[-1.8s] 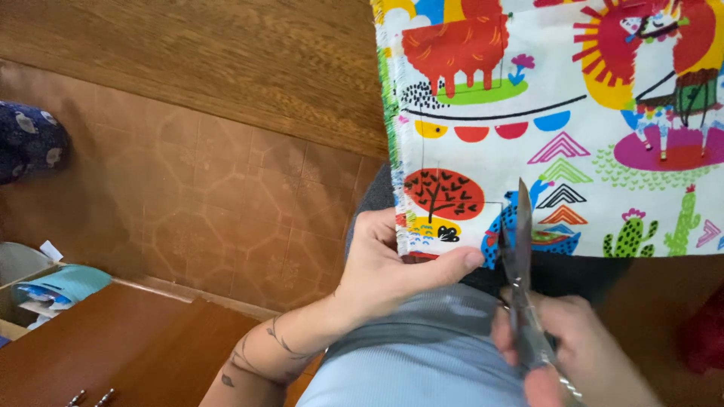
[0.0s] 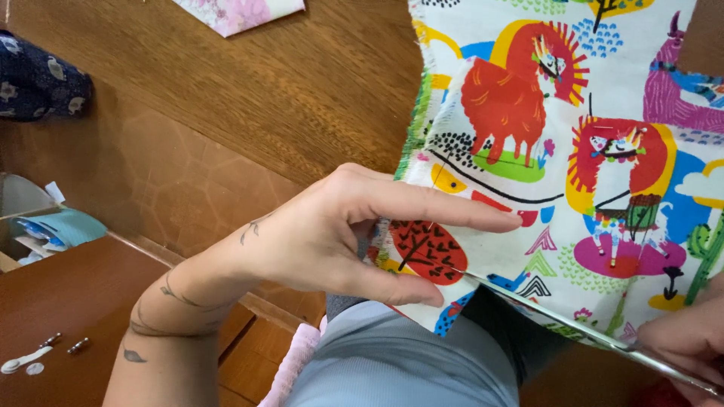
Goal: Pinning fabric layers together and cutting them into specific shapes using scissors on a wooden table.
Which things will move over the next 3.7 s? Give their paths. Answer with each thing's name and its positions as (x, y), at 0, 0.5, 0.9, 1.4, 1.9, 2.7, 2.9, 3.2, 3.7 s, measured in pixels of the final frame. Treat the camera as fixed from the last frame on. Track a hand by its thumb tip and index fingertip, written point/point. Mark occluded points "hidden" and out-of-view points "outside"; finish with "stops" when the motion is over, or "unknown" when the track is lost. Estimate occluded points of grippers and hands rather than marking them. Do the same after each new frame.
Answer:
metal scissors: (611, 341) (609, 331) (608, 324) (607, 317) (588, 316) (587, 308) (586, 307) (585, 306) (582, 301)
large llama-print fabric: (588, 62) (596, 55) (597, 49) (594, 50) (591, 45) (585, 43) (582, 42) (583, 32) outside
left hand: (448, 295)/(502, 221) (467, 290)/(522, 212) (456, 299)/(516, 211) (448, 293)/(507, 209) (457, 298)/(509, 205) (452, 289)/(506, 203) (452, 291)/(504, 203) (464, 308)/(520, 218) (457, 304)/(503, 239)

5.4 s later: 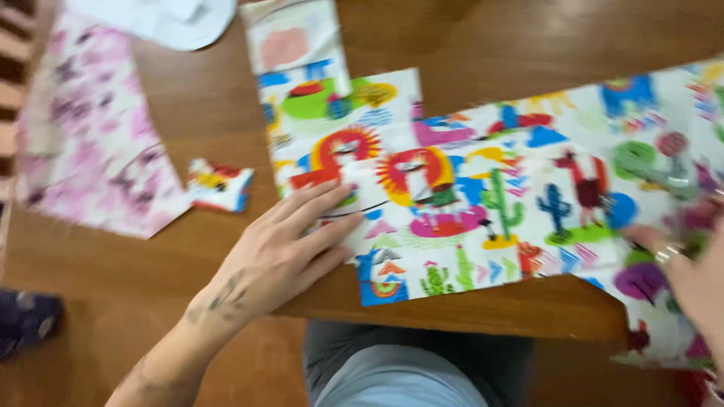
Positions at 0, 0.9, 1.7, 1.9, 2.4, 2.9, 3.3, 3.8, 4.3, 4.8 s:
metal scissors: (673, 181) outside (571, 383) (566, 380) (567, 384) (564, 386) (568, 373) (567, 362) (566, 354) (565, 357)
left hand: (350, 249)/(359, 217) (501, 246)/(515, 238) (539, 281)/(611, 226) (534, 282)/(609, 221) (535, 282)/(602, 199) (537, 281)/(602, 196) (537, 291)/(605, 182) (538, 291)/(607, 176) stops
right hand: (626, 223)/(698, 194) outside outside outside outside outside outside outside (546, 404)/outside outside

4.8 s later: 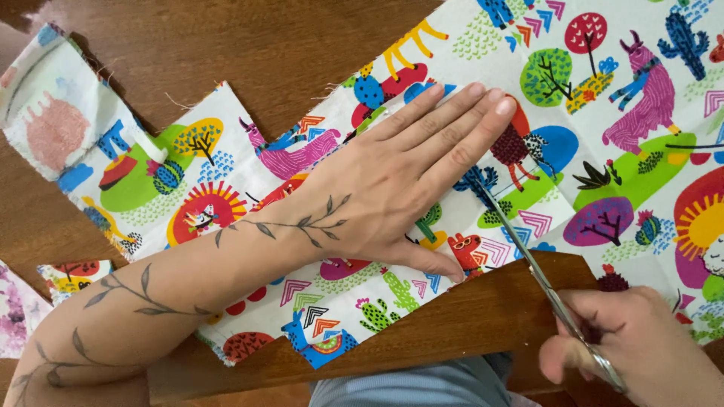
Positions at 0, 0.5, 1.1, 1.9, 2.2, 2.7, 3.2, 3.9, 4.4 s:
metal scissors: (547, 291) (540, 274) (540, 277) (537, 283) (512, 287) (497, 285) (469, 265) (470, 299) (474, 296)
large llama-print fabric: (620, 130) (620, 130) (620, 130) (636, 129) (650, 120) (653, 117) (690, 113) (604, 35) (573, 32)
pinned llama-print fabric piece: (385, 274) (385, 274) (385, 274) (387, 262) (377, 256) (388, 257) (426, 195) (334, 235) (334, 235)
left hand: (474, 291)/(505, 115) (477, 290)/(498, 108) (473, 293)/(499, 107) (459, 256)/(519, 84) (443, 252)/(498, 115) (457, 257)/(503, 114) (446, 251)/(526, 111) (553, 106)/(621, 67) (528, 67)/(586, 21)
right hand: (541, 359)/(568, 369) (548, 355)/(570, 336) (533, 339)/(568, 353) (533, 334)/(545, 356) (492, 332)/(515, 352) (470, 311)/(486, 336) (433, 269)/(438, 287) (445, 321)/(453, 348) (450, 324)/(442, 330)

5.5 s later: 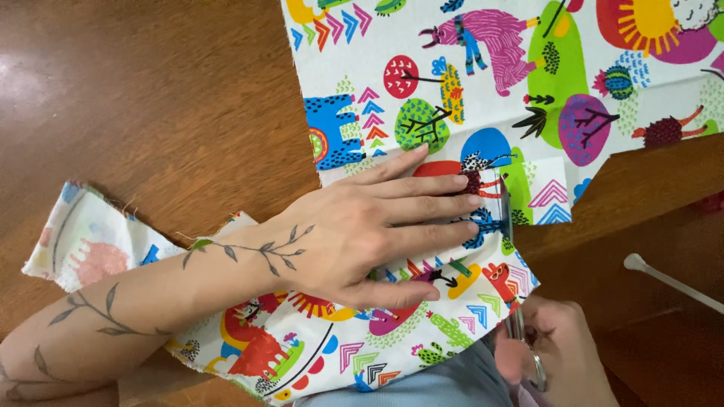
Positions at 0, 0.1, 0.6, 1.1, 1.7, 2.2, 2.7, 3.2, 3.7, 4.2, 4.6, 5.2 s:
metal scissors: (515, 305) (515, 306) (512, 303) (509, 303) (513, 307) (527, 307) (625, 209) (615, 145) (610, 155) (613, 159) (619, 156) (603, 156)
pinned llama-print fabric piece: (379, 311) (379, 311) (379, 311) (379, 311) (379, 311) (379, 311) (451, 328) (359, 321) stops
left hand: (436, 292)/(476, 231) (436, 291)/(476, 232) (436, 291)/(476, 234) (433, 291)/(476, 234) (431, 292)/(474, 235) (428, 287)/(475, 235) (457, 286)/(474, 244) (504, 288)/(469, 230) (497, 287)/(472, 230) (493, 288)/(468, 232) (491, 292)/(466, 236) (489, 295)/(463, 242)
right hand: (509, 356)/(511, 350) (511, 362)/(513, 349) (488, 349)/(484, 341) (464, 337)/(500, 362) (471, 321)/(499, 351) (496, 362)/(522, 371) (702, 262)/(723, 265) (671, 207)/(710, 149) (688, 224)/(697, 162) (680, 224)/(694, 156) (673, 222)/(695, 164) (671, 229)/(671, 157)

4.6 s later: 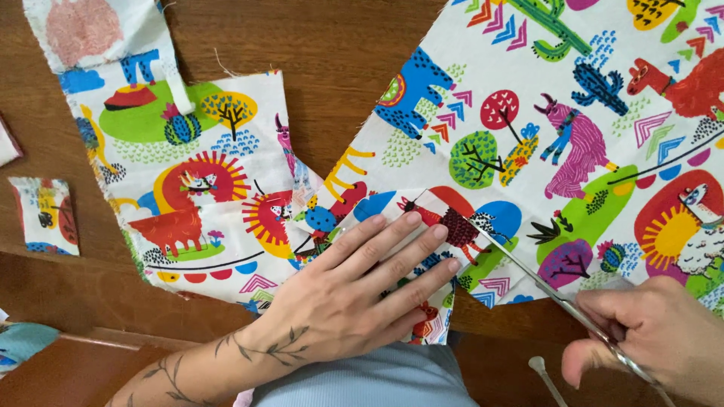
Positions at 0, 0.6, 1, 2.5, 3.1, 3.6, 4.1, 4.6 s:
metal scissors: (563, 301) (556, 291) (552, 288) (654, 219) outside (552, 255) (509, 222) (495, 211)
large llama-print fabric: (588, 153) (588, 153) (588, 153) (588, 153) (588, 153) (592, 148) (616, 136) (648, 95)
left hand: (430, 317)/(455, 262) (428, 319)/(452, 264) (428, 318)/(451, 263) (417, 331)/(441, 275) (387, 234)/(344, 161) (459, 125)/(377, 105) (534, 124)/(475, 96) (580, 121)/(499, 94)
right hand: (556, 371)/(602, 346) (553, 374)/(595, 330) (543, 357)/(594, 338) (627, 298)/(612, 281) (647, 244)/(632, 186) (562, 341)/(592, 310) (501, 303)/(579, 274) (522, 310)/(568, 251)

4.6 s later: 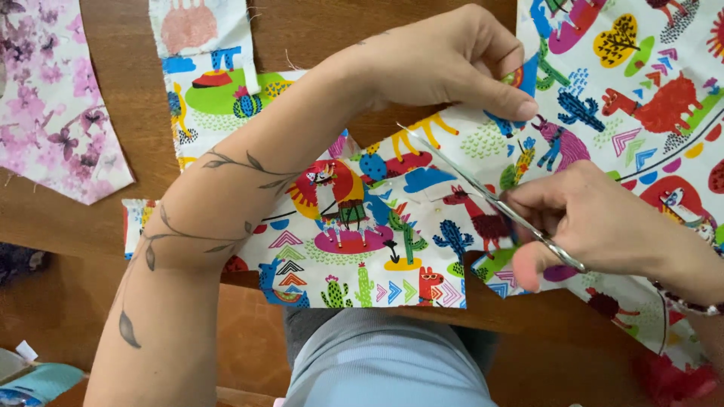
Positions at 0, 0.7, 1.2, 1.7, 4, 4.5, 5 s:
metal scissors: (494, 203) (504, 184) (528, 256) outside hidden hidden (708, 250)
large llama-print fabric: (611, 136) (654, 153) (639, 173) (620, 185) outside (698, 279) (641, 256)
left hand: (538, 117)/(489, 102) (554, 121)/(512, 117) (505, 114)/(489, 79) (517, 151)/(525, 140) outside (605, 323)/(670, 215) (432, 311)/(439, 240)
right hand: (516, 274)/(554, 241) (515, 277)/(558, 238) (513, 294)/(562, 267) (664, 167)/(716, 177) outside unknown

